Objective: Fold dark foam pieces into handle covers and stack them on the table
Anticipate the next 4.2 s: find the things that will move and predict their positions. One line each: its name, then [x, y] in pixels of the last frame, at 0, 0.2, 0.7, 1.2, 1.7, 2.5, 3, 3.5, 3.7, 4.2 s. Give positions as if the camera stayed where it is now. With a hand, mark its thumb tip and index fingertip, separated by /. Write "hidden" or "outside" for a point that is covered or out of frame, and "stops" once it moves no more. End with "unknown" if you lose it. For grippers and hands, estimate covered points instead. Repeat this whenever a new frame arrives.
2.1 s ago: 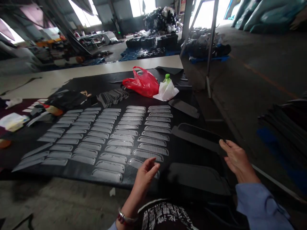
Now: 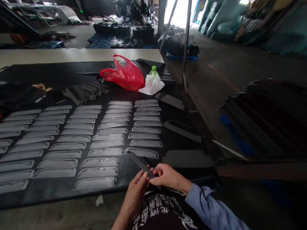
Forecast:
narrow glue-coated strip: [143, 167] [144, 164] [132, 171] [111, 171] [131, 165] [119, 180] [122, 174] [130, 170] [127, 169] [112, 175]
wide dark gray foam piece: [184, 158] [184, 158] [184, 158] [184, 158] [184, 158] [166, 171] [163, 165] [179, 159] [178, 159] [163, 169]
left hand: [148, 173]/[150, 168] [149, 170]/[149, 166] [140, 177]/[136, 174] [123, 183]/[118, 180] [137, 178]/[133, 173] [127, 196]/[124, 189] [127, 189]/[124, 182] [137, 186]/[133, 179] [134, 185]/[129, 179] [119, 189]/[115, 183]
right hand: [151, 183]/[155, 176] [154, 181]/[159, 177] [157, 158]/[157, 156] [174, 168]/[173, 147] [187, 166]/[179, 150] [169, 180]/[162, 161] [164, 175]/[156, 157] [187, 166]/[180, 151] [187, 166]/[181, 150] [166, 180]/[161, 158]

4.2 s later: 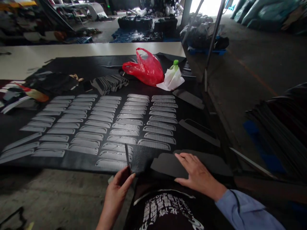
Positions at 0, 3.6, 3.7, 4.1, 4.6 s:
narrow glue-coated strip: [128, 160] hidden hidden [171, 173] [153, 162]
wide dark gray foam piece: [175, 165] [152, 163] [152, 163] [154, 164] [155, 165]
left hand: [134, 174]/[130, 168] [137, 189]/[140, 175] [136, 186]/[140, 175] [144, 181]/[146, 168] [144, 176]/[145, 168]

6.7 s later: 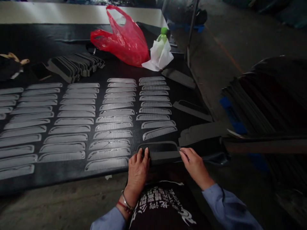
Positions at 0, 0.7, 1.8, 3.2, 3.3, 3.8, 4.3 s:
left hand: [146, 159]/[147, 149] [146, 158]/[147, 149] [144, 160]/[151, 150] [148, 162]/[151, 149] [147, 161]/[150, 149] [146, 160]/[145, 150] [158, 162]/[160, 151]
right hand: [181, 153]/[178, 150] [176, 147]/[177, 150] [176, 144]/[177, 146] [158, 163]/[153, 148] [158, 163]/[152, 148] [160, 162]/[155, 148] [207, 137]/[201, 124]

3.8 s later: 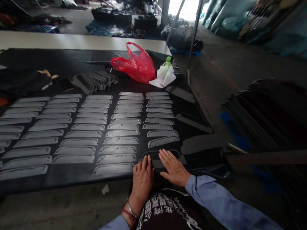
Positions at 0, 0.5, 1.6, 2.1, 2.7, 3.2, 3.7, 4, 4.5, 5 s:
wide dark gray foam piece: [201, 144] [201, 144] [199, 145] [176, 169] [172, 169] [158, 158] [161, 160] stops
left hand: [150, 167]/[150, 157] [161, 170]/[164, 158] [157, 171]/[157, 159] [154, 168]/[154, 159] [155, 168]/[155, 159] [152, 175]/[152, 169] [154, 173]/[155, 163] [153, 172]/[155, 163] [153, 170]/[156, 161] [166, 163]/[165, 152]
right hand: [163, 170]/[160, 155] [208, 148]/[202, 135] [199, 154]/[197, 136] [180, 177]/[174, 159] [183, 178]/[177, 160] [163, 168]/[157, 151] [160, 147]/[156, 140] [160, 146]/[157, 141] [162, 142]/[159, 137] [165, 151]/[163, 141]

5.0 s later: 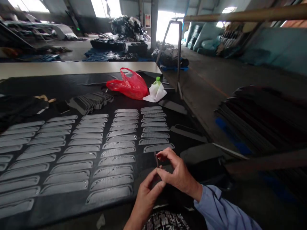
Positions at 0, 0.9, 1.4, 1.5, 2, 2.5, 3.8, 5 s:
narrow glue-coated strip: [157, 161] [167, 189] [155, 174] [155, 173] [156, 172] [155, 173] [161, 172] [160, 171]
left hand: [163, 181]/[162, 168] [164, 196]/[164, 184] [147, 186]/[147, 180] [147, 186]/[147, 179] [147, 186]/[147, 176] [148, 186]/[148, 177] [151, 186]/[151, 175] [153, 188]/[160, 175]
right hand: [160, 168]/[157, 158] [172, 194]/[165, 182] [165, 176]/[160, 167] [164, 175]/[159, 167] [163, 175]/[158, 168] [162, 176]/[158, 168] [179, 171]/[180, 173] [179, 168]/[180, 172]

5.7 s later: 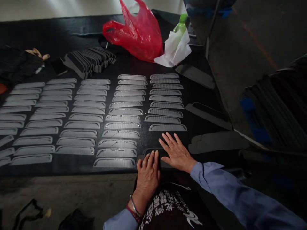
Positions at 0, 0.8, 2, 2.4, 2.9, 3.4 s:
left hand: [156, 167]/[160, 153] [155, 166]/[160, 153] [159, 165]/[163, 156] [158, 165]/[163, 156] [165, 167]/[169, 156] [169, 171]/[172, 159]
right hand: [162, 157]/[159, 141] [179, 164]/[177, 149] [172, 165]/[166, 155] [171, 165]/[166, 155] [218, 148]/[214, 134] [216, 150]/[216, 132]

